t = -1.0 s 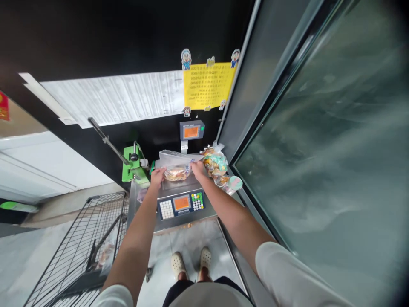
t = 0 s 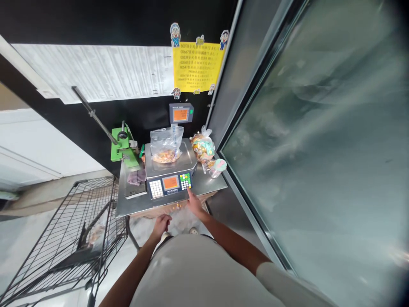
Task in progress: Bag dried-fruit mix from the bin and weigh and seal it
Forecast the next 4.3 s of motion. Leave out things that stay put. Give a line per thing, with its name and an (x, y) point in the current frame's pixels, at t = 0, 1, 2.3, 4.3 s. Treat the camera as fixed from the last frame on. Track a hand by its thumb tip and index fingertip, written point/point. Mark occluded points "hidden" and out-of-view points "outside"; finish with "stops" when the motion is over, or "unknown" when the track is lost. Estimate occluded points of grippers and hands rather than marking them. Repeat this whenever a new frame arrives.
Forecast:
left hand: (171, 216)/(171, 219) (179, 230)/(176, 234) (177, 228)/(173, 231) (175, 244)/(171, 248)

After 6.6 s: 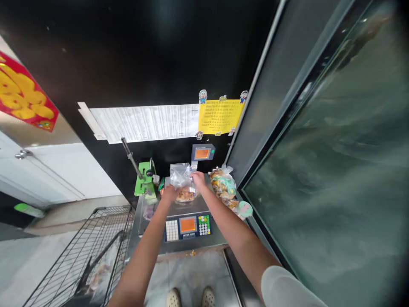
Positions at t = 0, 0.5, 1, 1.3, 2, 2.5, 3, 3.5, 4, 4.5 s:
clear plastic bag of dried-fruit mix: (183, 184) (190, 192) (167, 210) (158, 195) (150, 198) (143, 198) (145, 200) (144, 197) (147, 195) (157, 207)
black-handled lever of the green bag sealer: (151, 168) (151, 168) (151, 168) (151, 168) (151, 168) (151, 178) (157, 212) (150, 170) stops
small white price label: (192, 188) (194, 197) hidden hidden hidden hidden hidden hidden hidden hidden
left hand: (182, 189)/(177, 188) (198, 187)/(196, 180) (168, 185)/(167, 190) (152, 180)/(149, 181) (143, 183)/(141, 182) (138, 182)/(137, 182) (138, 183)/(139, 182) (140, 182)/(140, 182) (147, 185)/(147, 184) (157, 190)/(157, 188)
right hand: (191, 175)/(192, 175) (191, 182)/(190, 177) (170, 203)/(169, 206) (159, 191)/(160, 191) (151, 160)/(154, 169) (147, 186)/(147, 192) (154, 224)/(154, 220) (148, 175)/(148, 179) (156, 171)/(156, 181) (186, 229)/(188, 235)

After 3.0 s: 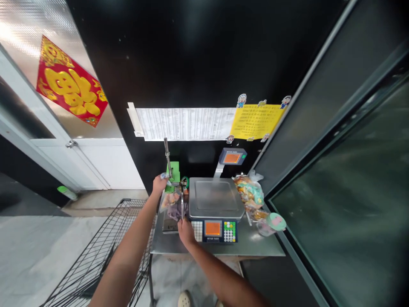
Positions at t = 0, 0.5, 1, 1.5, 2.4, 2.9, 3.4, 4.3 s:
clear plastic bag of dried-fruit mix: (171, 195) (170, 193) (175, 191) (189, 204) (155, 259) (90, 266) (109, 253) (110, 284)
black-handled lever of the green bag sealer: (182, 209) (180, 168) stops
left hand: (167, 178)/(167, 178) (169, 178)/(169, 178) (176, 181)/(176, 181) (191, 187)/(190, 185) (150, 270)/(148, 260) (99, 256)/(94, 267) (118, 242)/(123, 245) outside
right hand: (180, 220)/(179, 216) (178, 172)/(179, 175) (187, 169)/(187, 179) (216, 229)/(218, 236) unknown

